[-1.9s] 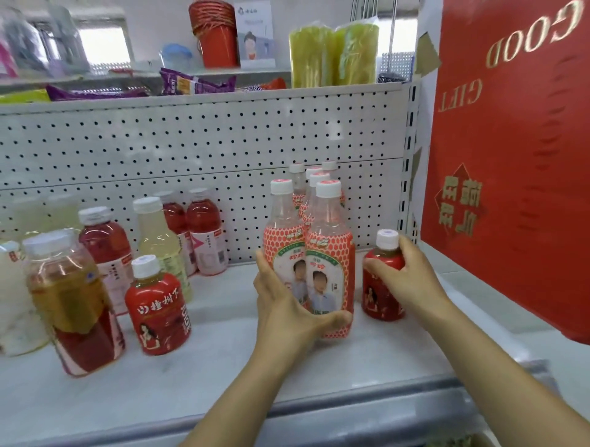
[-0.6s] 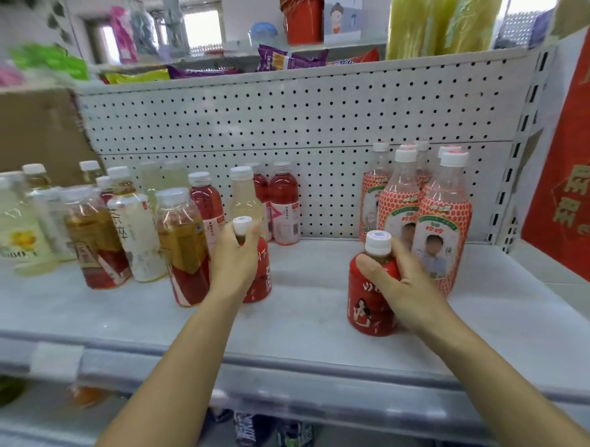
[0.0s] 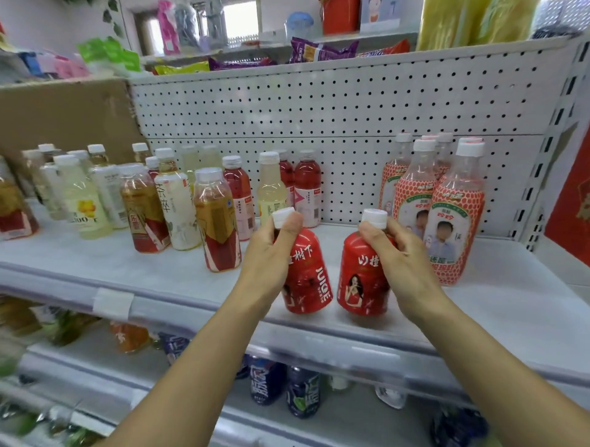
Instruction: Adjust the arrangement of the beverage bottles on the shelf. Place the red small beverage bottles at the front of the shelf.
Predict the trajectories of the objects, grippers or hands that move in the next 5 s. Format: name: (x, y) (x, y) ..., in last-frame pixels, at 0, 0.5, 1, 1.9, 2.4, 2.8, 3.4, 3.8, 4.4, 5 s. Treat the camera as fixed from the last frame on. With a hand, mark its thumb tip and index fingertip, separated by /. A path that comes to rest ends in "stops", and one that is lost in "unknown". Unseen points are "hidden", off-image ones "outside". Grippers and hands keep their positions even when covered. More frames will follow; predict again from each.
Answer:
small red juice bottle: (364, 267) (232, 318) outside outside (4, 223) (12, 216) (17, 212) stops
small red juice bottle: (302, 265) (181, 326) outside (32, 228) (78, 214) (69, 201) (74, 201) stops
pale yellow C100 bottle: (83, 198) (83, 198) (83, 198) (83, 198) (83, 198) (83, 198) (73, 207) (74, 208) (68, 221) (97, 221)
pale yellow C100 bottle: (61, 189) (61, 189) (61, 189) (61, 189) (61, 189) (61, 189) (61, 189) (71, 189) (56, 215) (81, 216)
left hand: (295, 209)/(303, 212) (154, 256)/(171, 274) outside outside/(6, 188) (34, 179)/(64, 185) (27, 225)/(37, 183) (53, 149)/(54, 131) (74, 155)/(82, 153) (55, 173)/(65, 168) (64, 182)/(81, 157)
right hand: (362, 222)/(355, 223) (228, 256)/(221, 252) outside (16, 200)/(20, 196) (14, 205)/(31, 204) (41, 179)/(47, 173) (54, 176)/(65, 167) (57, 178)/(69, 166) (59, 188)/(68, 177) (93, 183)/(126, 169)

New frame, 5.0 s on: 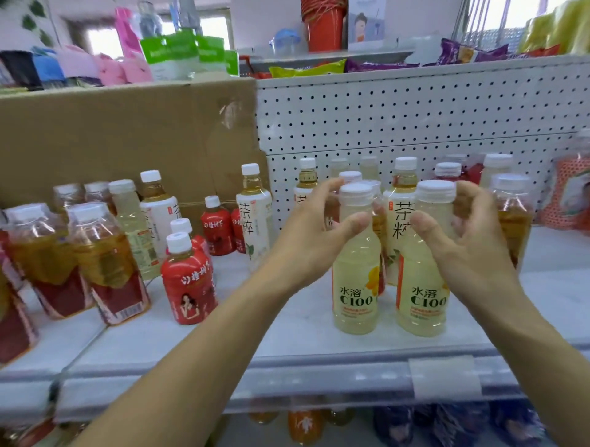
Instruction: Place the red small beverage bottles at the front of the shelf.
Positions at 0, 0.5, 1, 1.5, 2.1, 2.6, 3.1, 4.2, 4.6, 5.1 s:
small red juice bottle: (188, 281) (182, 280) (210, 250) (195, 250) (195, 250) (195, 250) (195, 250) hidden hidden hidden
small red juice bottle: (192, 244) (175, 246) (189, 231) (162, 229) (162, 229) hidden hidden hidden hidden hidden
pale yellow C100 bottle: (427, 261) (389, 272) (389, 272) (389, 272) (389, 272) (389, 272) (389, 272) hidden hidden hidden
white-label tea bottle with green leaf: (255, 217) (255, 217) (255, 225) (254, 241) (248, 245) (252, 248) (228, 262) outside outside outside
white-label tea bottle: (161, 217) (161, 217) (161, 217) (161, 217) (180, 246) (185, 251) (157, 278) outside outside outside
left hand: (370, 213)/(353, 176) (205, 302)/(152, 244) (238, 263)/(189, 225) (163, 169)/(119, 154) (174, 180)/(170, 170) (214, 276)/(181, 247) (177, 288)/(134, 253) outside outside outside
right hand: (413, 208)/(443, 185) (223, 194)/(248, 165) (236, 191)/(244, 186) (235, 197)/(239, 196) (226, 199)/(233, 199) (225, 267)/(251, 234) (197, 277)/(222, 241) outside outside outside

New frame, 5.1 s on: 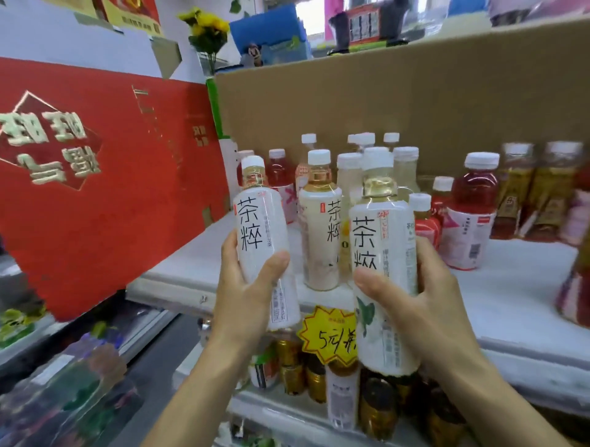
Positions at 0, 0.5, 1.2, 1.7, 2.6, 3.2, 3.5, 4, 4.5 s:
white-label tea bottle with green leaf: (384, 265) (398, 242) (419, 226) (427, 234) stops
white-label tea bottle: (265, 244) (261, 215) (282, 219) (295, 217) (300, 211) stops
red drink bottle with pink label: (244, 170) (244, 170) (244, 170) (244, 170) (244, 170) (250, 188) (251, 188) (227, 158) (176, 178)
red drink bottle with pink label: (281, 184) (281, 184) (281, 184) (281, 184) (281, 184) (282, 178) (282, 181) (259, 143) (219, 170)
left hand: (284, 251)/(256, 223) (278, 231)/(257, 206) (301, 245)/(270, 203) (331, 258)/(286, 204) (227, 197)/(220, 183) (251, 150)/(248, 151) (253, 156)/(252, 155) (227, 124)/(221, 122) (169, 123)/(173, 127)
right hand: (357, 277)/(379, 244) (368, 249)/(402, 226) (381, 234)/(428, 211) (386, 244)/(437, 217) (209, 193)/(222, 173) (262, 153)/(285, 151) (265, 161)/(275, 159) (239, 118)/(252, 108) (194, 123)/(203, 120)

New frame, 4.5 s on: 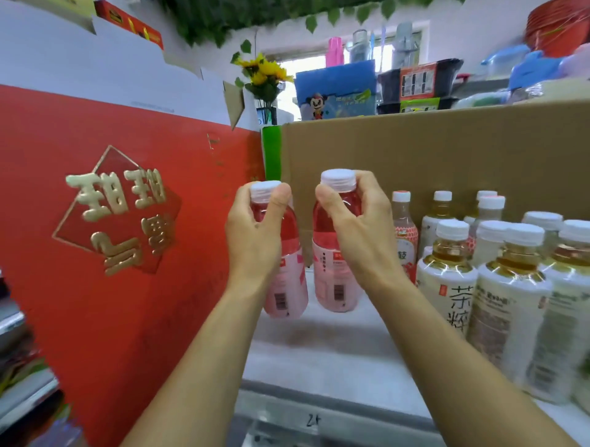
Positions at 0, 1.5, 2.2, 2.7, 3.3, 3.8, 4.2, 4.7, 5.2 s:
red drink bottle with pink label: (278, 251) hidden hidden hidden hidden outside outside outside outside
red drink bottle with pink label: (337, 241) hidden hidden hidden hidden outside outside outside outside

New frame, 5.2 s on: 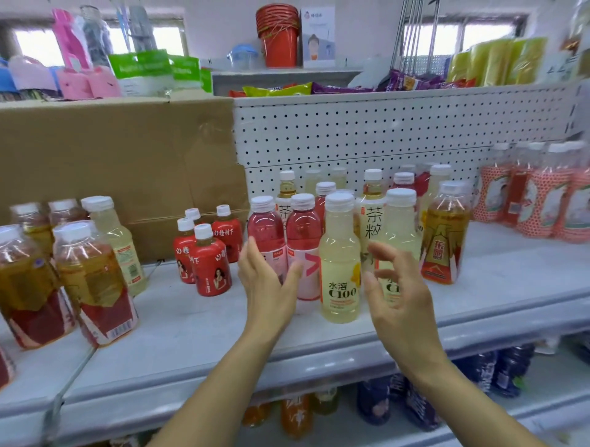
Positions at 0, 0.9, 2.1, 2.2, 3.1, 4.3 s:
pale yellow C100 bottle: (398, 244) (401, 251) (416, 247) stops
pale yellow C100 bottle: (340, 258) (357, 252) (386, 257) stops
red drink bottle with pink label: (266, 244) (266, 244) (266, 244) (266, 244) (266, 257) (531, 238)
red drink bottle with pink label: (304, 247) (304, 247) (304, 247) (304, 247) (310, 256) (481, 213)
left hand: (299, 260)/(249, 234) (383, 275)/(349, 236) (415, 220)/(372, 176) (408, 215)/(370, 178) (273, 217)/(264, 208) (559, 184)/(529, 183)
right hand: (363, 273)/(367, 241) (378, 261)/(404, 233) (443, 195)/(438, 175) (427, 191)/(426, 163) (302, 222)/(299, 213) (476, 179)/(478, 181)

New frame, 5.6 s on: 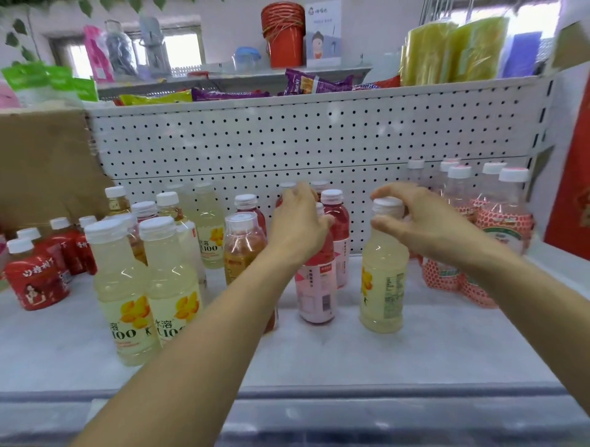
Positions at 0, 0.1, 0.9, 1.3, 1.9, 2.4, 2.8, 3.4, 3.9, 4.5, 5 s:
red drink bottle with pink label: (315, 267) (316, 268) (304, 254) (299, 247) (297, 241) (297, 241) (297, 241) (297, 241) (297, 241) (297, 241) hidden
red drink bottle with pink label: (249, 214) (249, 214) (250, 215) (266, 229) (263, 226) (263, 226) (263, 226) (263, 226) (263, 226) hidden hidden
pale yellow C100 bottle: (383, 267) (384, 266) (379, 267) (379, 267) (379, 267) (351, 282) (314, 293) (214, 277) (199, 279) (202, 296) (202, 296)
amber bottle with gold and red label: (247, 269) (247, 269) (247, 269) (247, 269) (247, 276) (266, 291) (229, 310) (14, 313) (43, 294) (37, 293) (16, 292)
amber bottle with gold and red label: (135, 241) (135, 241) (135, 241) (135, 241) (135, 241) (135, 241) (135, 241) (135, 241) (135, 241) (135, 241) (110, 277)
left hand: (334, 215)/(313, 198) (336, 222)/(316, 201) (256, 213)/(261, 197) (275, 201)/(275, 185) (266, 240)/(224, 220) (303, 298)/(260, 258) (272, 315)/(216, 280) (56, 315)/outside (66, 295)/(32, 265) (62, 292)/(23, 263) (27, 297)/(7, 261)
right hand: (370, 217)/(370, 193) (369, 219)/(370, 196) (294, 234)/(284, 206) (297, 223)/(281, 195) (350, 254)/(413, 217) (323, 312)/(346, 259) (291, 324)/(312, 275) (189, 292)/(222, 265) (135, 332)/(212, 261) (20, 208)/(62, 190) (68, 237)/(80, 222)

